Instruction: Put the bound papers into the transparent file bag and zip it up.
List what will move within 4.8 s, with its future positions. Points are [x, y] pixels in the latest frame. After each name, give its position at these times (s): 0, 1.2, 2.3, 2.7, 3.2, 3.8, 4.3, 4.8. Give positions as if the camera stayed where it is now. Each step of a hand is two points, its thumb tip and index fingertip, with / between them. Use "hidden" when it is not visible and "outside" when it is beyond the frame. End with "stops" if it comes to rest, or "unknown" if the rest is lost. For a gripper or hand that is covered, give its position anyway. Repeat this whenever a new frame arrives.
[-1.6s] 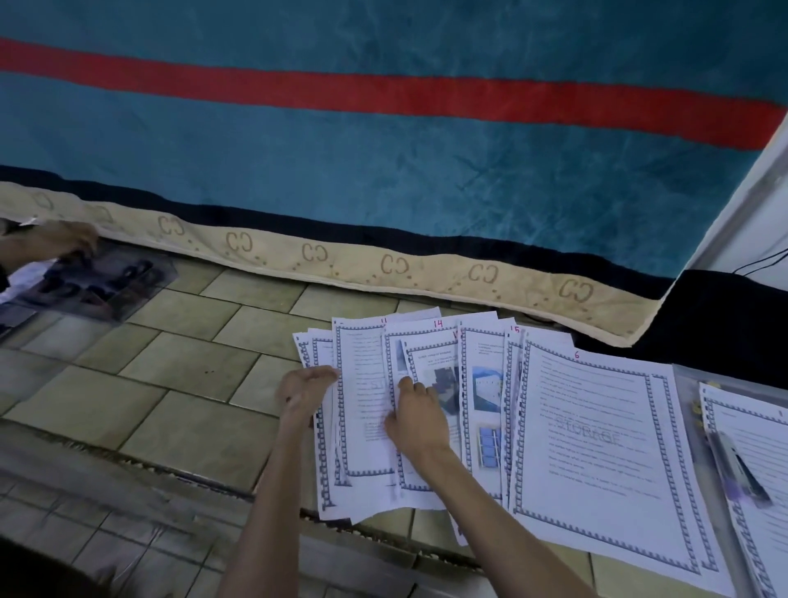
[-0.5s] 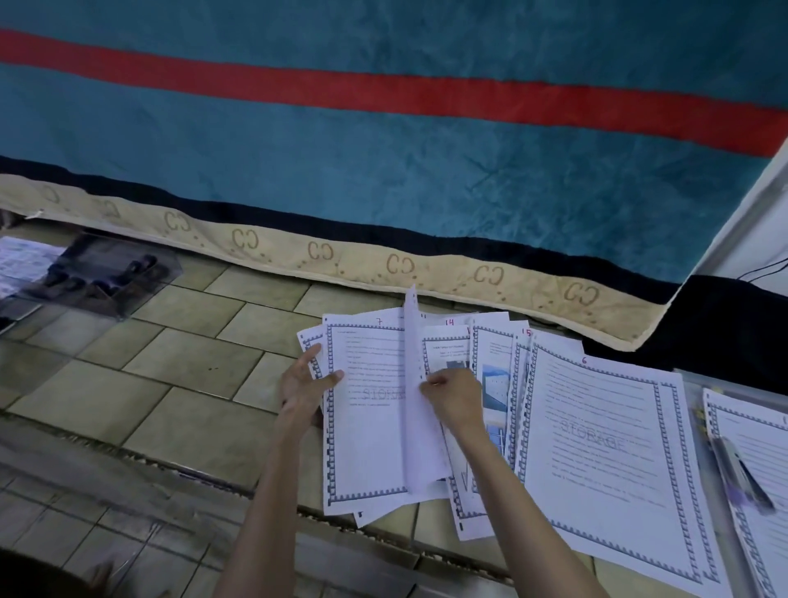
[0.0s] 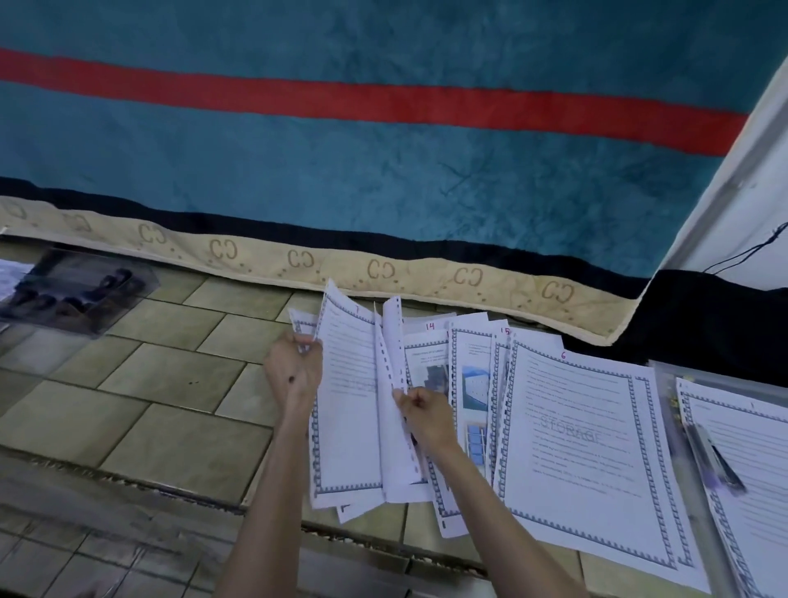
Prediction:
printed page numbered 6: [581, 449] [590, 454] [673, 392] [472, 409] [614, 459] [635, 499] stops
printed page numbered 7: [347, 397] [448, 369] [444, 422] [391, 351] hidden hidden hidden hidden
page 8 with memory card pictures: hidden hidden hidden hidden [511, 434] [511, 434] [501, 410] [497, 378]
page 13 with card reader pictures: [430, 388] hidden hidden hidden [472, 371] stops
page 14 with flash drive pictures: [400, 419] hidden hidden hidden [436, 399] stops
page 15 with blue pictures: [475, 401] [475, 401] [475, 401] [475, 401] [475, 401] [479, 393] [470, 345] [491, 355]
left hand: [316, 343]/[315, 342] [404, 295]/[402, 289] [410, 357]/[403, 355] [400, 343]/[412, 350] [439, 376]/[443, 377] [468, 376]/[441, 362] [484, 367]/[472, 369] [467, 317]/[463, 311]
right hand: [396, 390]/[412, 414] [600, 415]/[639, 412] [766, 392]/[754, 403] [502, 388]/[502, 390] [662, 446]/[673, 442] [676, 485]/[691, 476] [676, 483]/[693, 476] [681, 479]/[691, 479]

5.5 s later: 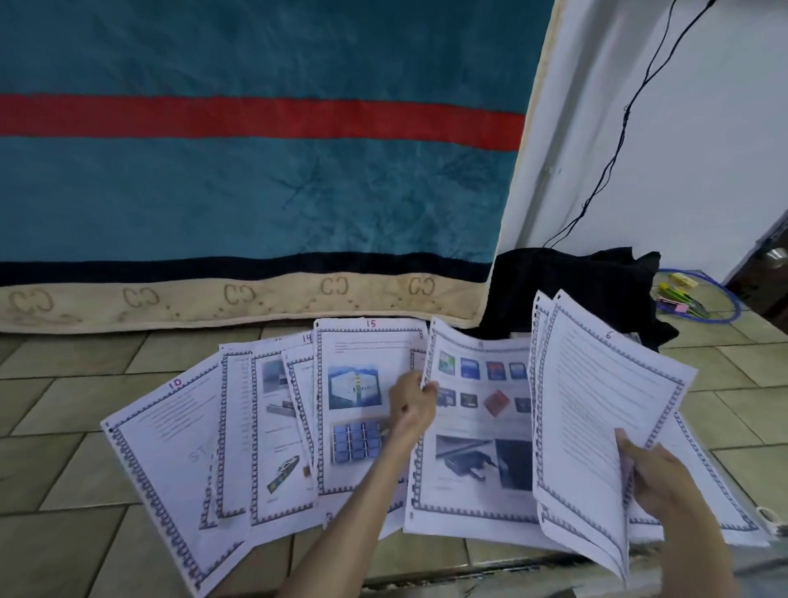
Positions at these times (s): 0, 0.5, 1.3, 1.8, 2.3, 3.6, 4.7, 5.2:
printed page numbered 6: [603, 419] [565, 439] [519, 442] [537, 452] [508, 415] [474, 431] [470, 427] [401, 419]
page 8 with memory card pictures: [478, 432] [449, 449] [405, 400] hidden hidden hidden hidden hidden
page 9 with monitor picture: [451, 353] [451, 353] [427, 389] [414, 408] [406, 378] hidden hidden hidden
printed page numbered 11: [236, 432] [236, 432] [236, 432] [236, 432] [236, 432] [236, 432] [254, 421] [239, 426]
page 13 with card reader pictures: [303, 401] [303, 401] [303, 401] [303, 401] [303, 401] [352, 433] [373, 481] [373, 481]
left hand: [433, 381]/[434, 386] [432, 397]/[427, 396] [380, 364]/[382, 348] [391, 381]/[381, 369] [411, 390]/[410, 380] [321, 385]/[312, 385] [238, 411]/[218, 410] [239, 382]/[233, 417]
right hand: [610, 424]/[619, 433] [596, 436]/[595, 447] [554, 435]/[545, 432] [580, 442]/[571, 436] [550, 409]/[541, 414] [509, 410]/[517, 405] [504, 410]/[513, 408] [429, 395]/[438, 390]

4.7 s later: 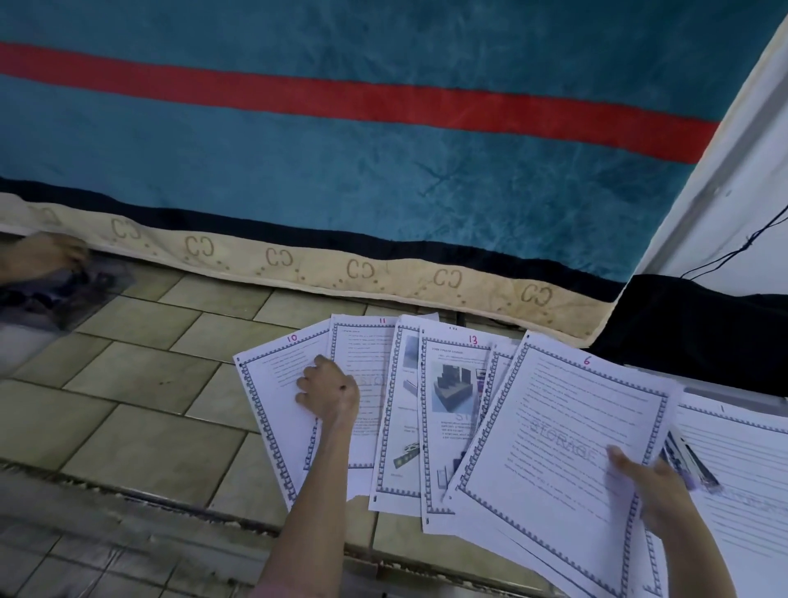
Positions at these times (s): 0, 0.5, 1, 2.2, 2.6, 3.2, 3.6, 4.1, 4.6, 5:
printed page numbered 6: [563, 453] [490, 425] [493, 430] [504, 384] [519, 322] [528, 353] [529, 358] [535, 369] [535, 367] [550, 377]
printed page numbered 10: [281, 401] [281, 401] [273, 407] [393, 245] [436, 268] hidden hidden hidden hidden hidden
left hand: [342, 376]/[324, 371] [350, 350]/[342, 380] [307, 366]/[295, 369] [338, 171]/[351, 174] [435, 227]/[452, 255] [476, 343]/[464, 314] [492, 366]/[479, 350] [492, 385]/[478, 362] [507, 402]/[456, 386] [511, 384]/[485, 349]
right hand: [609, 446]/[617, 446] [527, 407]/[534, 405] [528, 408]/[540, 409] [557, 383]/[541, 375] [564, 315]/[581, 293] [568, 385]/[578, 364] [559, 391]/[569, 368] [568, 388]/[584, 372] [566, 396]/[580, 378] [613, 377]/[619, 359]

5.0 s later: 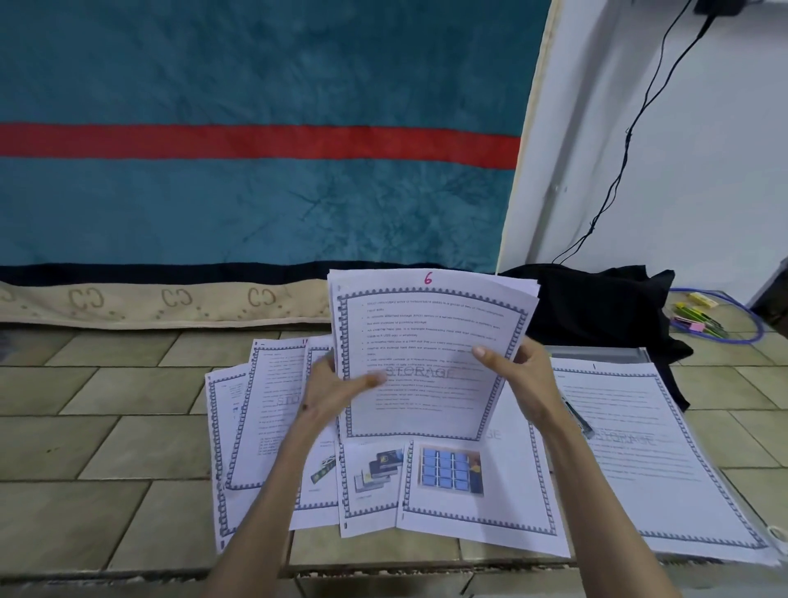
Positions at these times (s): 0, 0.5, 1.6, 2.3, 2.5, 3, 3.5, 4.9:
printed page numbered 6: [425, 361] [425, 359] [440, 429] [455, 440] [467, 432] [465, 422] [475, 423] [415, 377]
small metal stapler: [579, 420] hidden hidden [596, 314] [523, 258] [487, 260] [462, 260] hidden
left hand: [392, 374]/[373, 349] [388, 313]/[381, 309] [415, 375]/[417, 373] [438, 376]/[438, 372] [451, 373]/[453, 366] [448, 364]/[448, 359] [456, 363]/[438, 368] [389, 333]/[389, 330]
right hand: [472, 350]/[473, 335] [470, 315]/[471, 308] [516, 362]/[507, 383] [608, 296]/[590, 310] [548, 230]/[510, 258] [494, 232]/[483, 260] [475, 227]/[461, 269] [481, 349]/[474, 336]

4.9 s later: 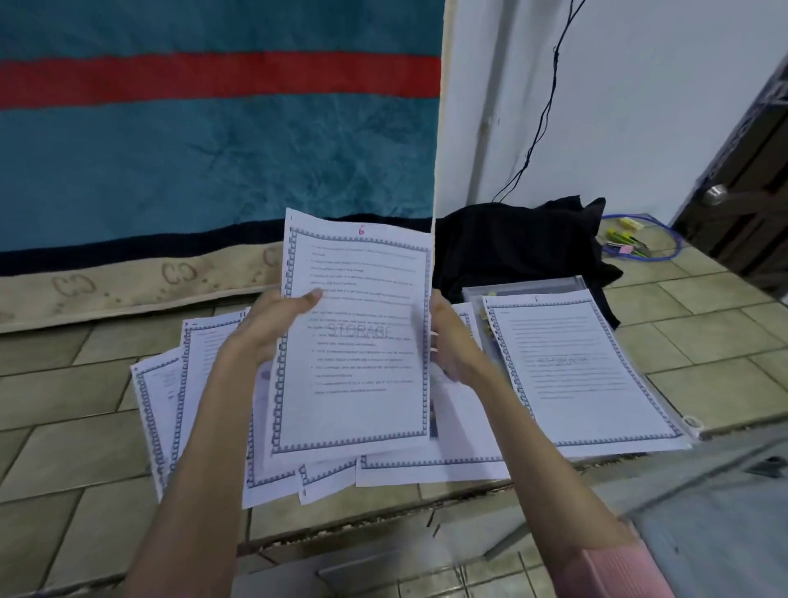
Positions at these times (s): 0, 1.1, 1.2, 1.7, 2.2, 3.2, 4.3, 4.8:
printed page numbered 6: [356, 335] [575, 366] [575, 366] [544, 367] stops
printed page numbered 11: [202, 364] [202, 364] [202, 364] [202, 364] [202, 364] [202, 364] [249, 380] [218, 380]
page 13 with card reader pictures: [326, 472] [326, 472] [326, 472] [326, 472] [279, 377] [293, 363] [322, 316] [282, 339]
page 14 with flash drive pictures: [261, 444] [261, 444] [261, 444] [261, 444] [261, 444] [283, 402] [298, 378] [266, 393]
page 15 with blue pictures: [449, 425] [449, 425] [449, 425] [399, 376] [319, 384] [248, 386] [300, 386] [308, 391]
small metal stapler: hidden [441, 357] [441, 357] [434, 353] [458, 326] [464, 363] stops
left hand: [323, 293]/[325, 290] [511, 358]/[506, 337] [509, 353]/[506, 328] [371, 366]/[347, 355] [280, 367]/[299, 367] [294, 349]/[291, 350] [188, 346]/[178, 362] [191, 357]/[189, 356]
right hand: [422, 297]/[416, 285] [548, 353]/[557, 334] [547, 349]/[558, 333] [437, 362]/[444, 345] [446, 349]/[461, 328] [315, 328]/[332, 364] [303, 366]/[325, 312] [283, 378]/[294, 389]

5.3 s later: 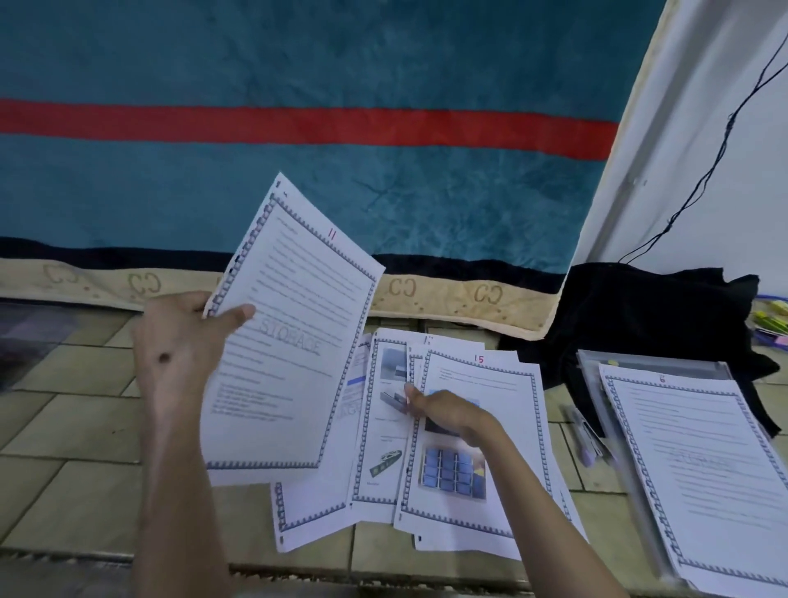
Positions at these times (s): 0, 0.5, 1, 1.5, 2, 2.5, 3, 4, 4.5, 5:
printed page numbered 11: [283, 339] [414, 412] [406, 418] [452, 382] [406, 372] [477, 417] [494, 457] [467, 437] [506, 412] [521, 418]
page 12 with blue bars: [330, 475] [313, 437] [291, 401] [302, 349] [309, 395] [442, 516] [457, 569] [394, 518] [419, 482] [435, 483]
page 13 with card reader pictures: [415, 370] hidden hidden hidden hidden hidden [413, 391] [332, 392] [333, 362] [330, 381]
left hand: [248, 301]/[239, 298] [315, 382]/[311, 403] [253, 348]/[253, 356] [237, 284]/[238, 280] [279, 338]/[282, 342] [367, 387]/[369, 387] [412, 388]/[417, 402] [296, 345]/[295, 344] [275, 315]/[275, 308] [280, 324]/[280, 319]
right hand: [401, 380]/[407, 409] [450, 411]/[455, 404] [441, 408]/[440, 406] [464, 398]/[459, 400] [415, 380]/[410, 381] [502, 417]/[511, 426] [530, 464]/[533, 450] [500, 441]/[501, 428] [526, 430]/[509, 425] [529, 430]/[510, 421]

